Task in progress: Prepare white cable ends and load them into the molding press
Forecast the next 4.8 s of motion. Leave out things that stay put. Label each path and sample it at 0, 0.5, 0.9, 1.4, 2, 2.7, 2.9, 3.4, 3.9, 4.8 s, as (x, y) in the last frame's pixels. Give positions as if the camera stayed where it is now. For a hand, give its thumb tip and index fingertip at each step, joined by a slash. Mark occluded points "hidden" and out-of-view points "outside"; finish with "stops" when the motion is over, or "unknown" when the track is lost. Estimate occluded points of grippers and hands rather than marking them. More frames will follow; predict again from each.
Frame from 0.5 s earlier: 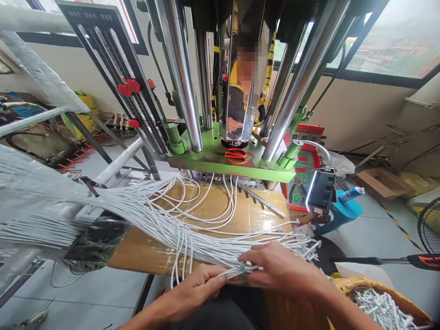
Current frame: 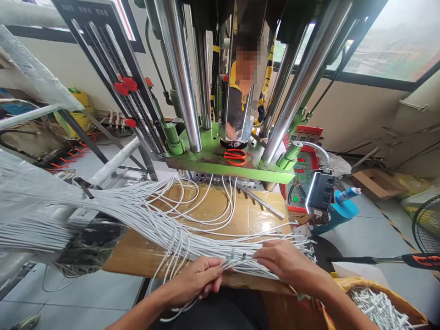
metal fixture bar with pins: (262, 203) (262, 203) (258, 200) (247, 220) stops
small bunch of white cables: (220, 267) (221, 265) (214, 252) (221, 258) (224, 255) (220, 251) (220, 250) (221, 249) (219, 246) (219, 241)
left hand: (231, 266)/(232, 281) (242, 249)/(240, 260) (237, 234)/(238, 235) (242, 250)/(253, 250) (246, 249)/(254, 252) (242, 236)/(244, 241) (238, 238)/(248, 239) (236, 237)/(250, 235) (237, 221)/(237, 224) (238, 218)/(243, 218)
right hand: (250, 263)/(249, 270) (245, 244)/(237, 223) (272, 210)/(266, 202) (253, 240)/(247, 226) (253, 245)/(247, 225) (246, 246)/(246, 228) stops

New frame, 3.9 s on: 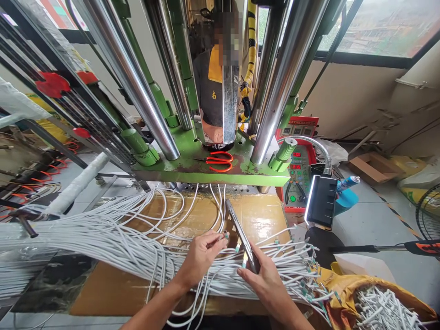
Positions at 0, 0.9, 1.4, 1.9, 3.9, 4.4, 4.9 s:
metal fixture bar with pins: (241, 236) (242, 235) (243, 234) (243, 235) (254, 225) stops
metal fixture bar with pins: hidden hidden hidden hidden (227, 172) (230, 174) (244, 190)
small bunch of white cables: (213, 220) (213, 220) (213, 220) (213, 220) (211, 200) (208, 200) (202, 198)
small bunch of white cables: (206, 273) (207, 266) (208, 258) (210, 253) (223, 244) stops
left hand: (227, 239)/(229, 241) (228, 235)/(235, 233) (226, 229)/(231, 228) (228, 223)/(234, 224) (216, 190)/(213, 185) (212, 184)/(214, 190) (202, 178)/(209, 186)

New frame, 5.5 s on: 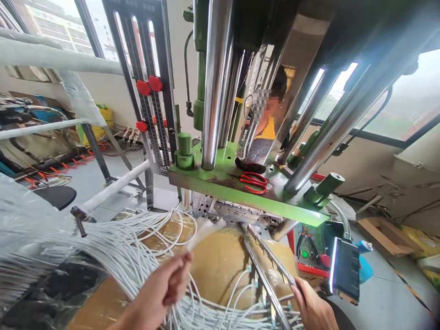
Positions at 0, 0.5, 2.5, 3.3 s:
metal fixture bar with pins: (265, 280) (265, 284) hidden (245, 214)
small bunch of white cables: (236, 293) (236, 299) (232, 251) (231, 251)
right hand: (293, 288)/(290, 281) (285, 325)/(276, 307) (254, 212)/(249, 206) (257, 215)/(252, 210)

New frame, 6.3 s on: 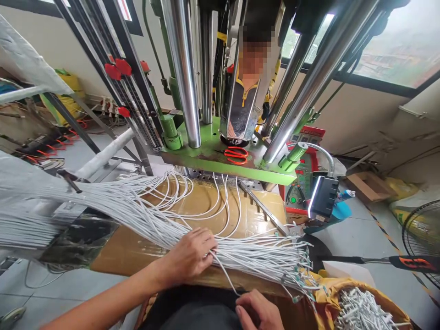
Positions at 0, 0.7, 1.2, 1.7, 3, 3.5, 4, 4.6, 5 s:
metal fixture bar with pins: (263, 209) (263, 209) (263, 209) (263, 209) (258, 219) (249, 224) stops
small bunch of white cables: (217, 257) (222, 255) (225, 283) (214, 286) (217, 257) (224, 257) (223, 258) (219, 255) (218, 256)
left hand: (210, 252)/(214, 254) (210, 260)/(215, 260) (228, 295)/(240, 290) (217, 287)/(217, 306) (239, 248)/(250, 247) (242, 252)/(256, 251) (241, 252)/(257, 250) (246, 236)/(247, 237) (237, 236)/(251, 235)
right hand: (238, 309)/(235, 309) (247, 255)/(236, 250) (231, 283)/(226, 278) (246, 264)/(243, 270) (263, 237)/(259, 224) (256, 244)/(254, 224) (255, 244)/(251, 225) (250, 246)/(252, 229) (250, 244)/(252, 227)

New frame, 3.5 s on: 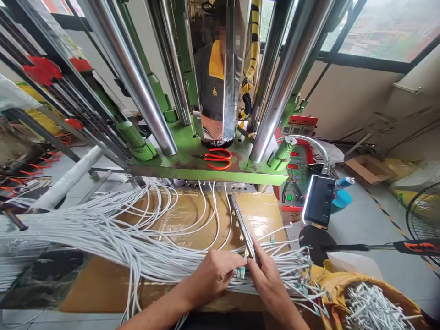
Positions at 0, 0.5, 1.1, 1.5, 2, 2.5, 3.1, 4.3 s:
small bunch of white cables: (213, 279) (211, 279) (206, 278) (206, 278) (204, 276) (203, 268) (202, 266) (207, 237)
left hand: (233, 269)/(250, 266) (233, 269)/(250, 265) (237, 251)/(239, 251) (228, 250)/(243, 247) (233, 237)/(233, 234) (233, 234)/(239, 233) (231, 231)/(240, 231) (225, 215)/(219, 211)
right hand: (250, 257)/(247, 233) (248, 257)/(244, 235) (243, 260)/(246, 238) (243, 259)/(245, 236) (242, 258)/(245, 236) (243, 258)/(245, 235) (244, 259)/(245, 235) (242, 265)/(242, 244)

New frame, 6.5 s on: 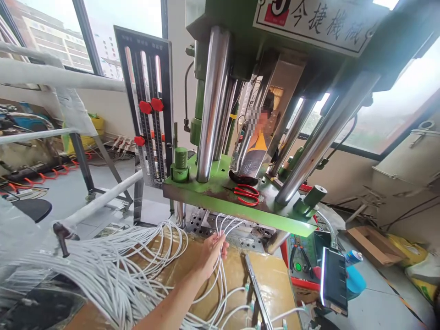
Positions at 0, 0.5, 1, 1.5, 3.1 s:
metal fixture bar with pins: (239, 223) (239, 226) (238, 229) (255, 266) (269, 287)
metal fixture bar with pins: (257, 291) (257, 291) (257, 291) (257, 291) (260, 306)
small bunch of white cables: (220, 247) (215, 244) (210, 236) (253, 280) (146, 230)
small bunch of white cables: (232, 310) (232, 310) (232, 310) (232, 310) (222, 328)
left hand: (228, 235)/(227, 238) (227, 235)/(227, 239) (215, 227)/(219, 235) (247, 270)/(241, 283) (149, 194)/(148, 191)

